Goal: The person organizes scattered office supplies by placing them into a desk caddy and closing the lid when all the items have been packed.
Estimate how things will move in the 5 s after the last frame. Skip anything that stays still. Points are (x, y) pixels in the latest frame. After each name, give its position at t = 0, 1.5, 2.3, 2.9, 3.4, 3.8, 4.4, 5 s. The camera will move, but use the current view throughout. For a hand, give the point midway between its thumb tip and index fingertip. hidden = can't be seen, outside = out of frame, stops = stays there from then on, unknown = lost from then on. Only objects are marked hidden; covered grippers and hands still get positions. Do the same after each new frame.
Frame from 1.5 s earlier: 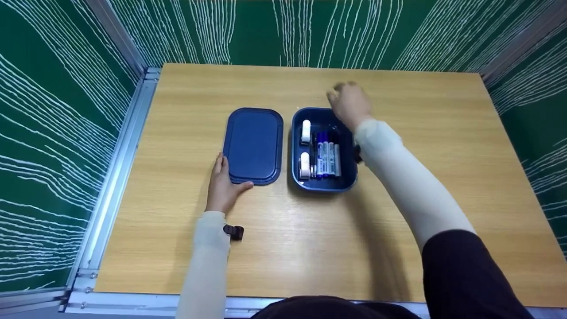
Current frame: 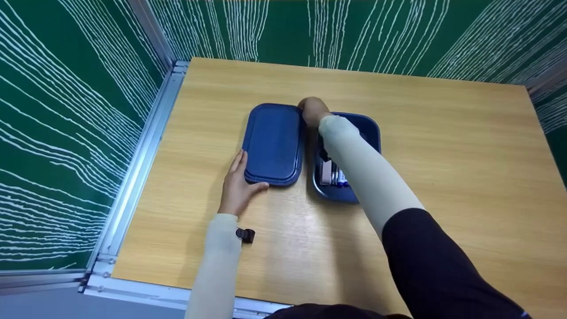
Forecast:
blue rectangular plastic lid: (273, 144) (294, 131) (291, 128) (269, 136) (282, 143) (295, 146) (324, 151) (346, 154)
left hand: (269, 165) (282, 163) (309, 167) (247, 159) (257, 166) (273, 169) (303, 171) (327, 179)

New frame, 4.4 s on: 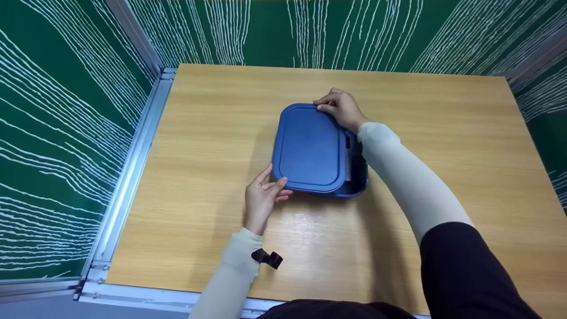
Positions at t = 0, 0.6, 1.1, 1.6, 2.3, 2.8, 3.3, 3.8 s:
blue rectangular plastic lid: (310, 148) (332, 150) (337, 154) (334, 153) (332, 152) (334, 153) (332, 153) hidden
left hand: (290, 169) (314, 176) (320, 179) (318, 179) (316, 179) (317, 179) (315, 175) unknown
right hand: (326, 103) (346, 106) (352, 111) stops

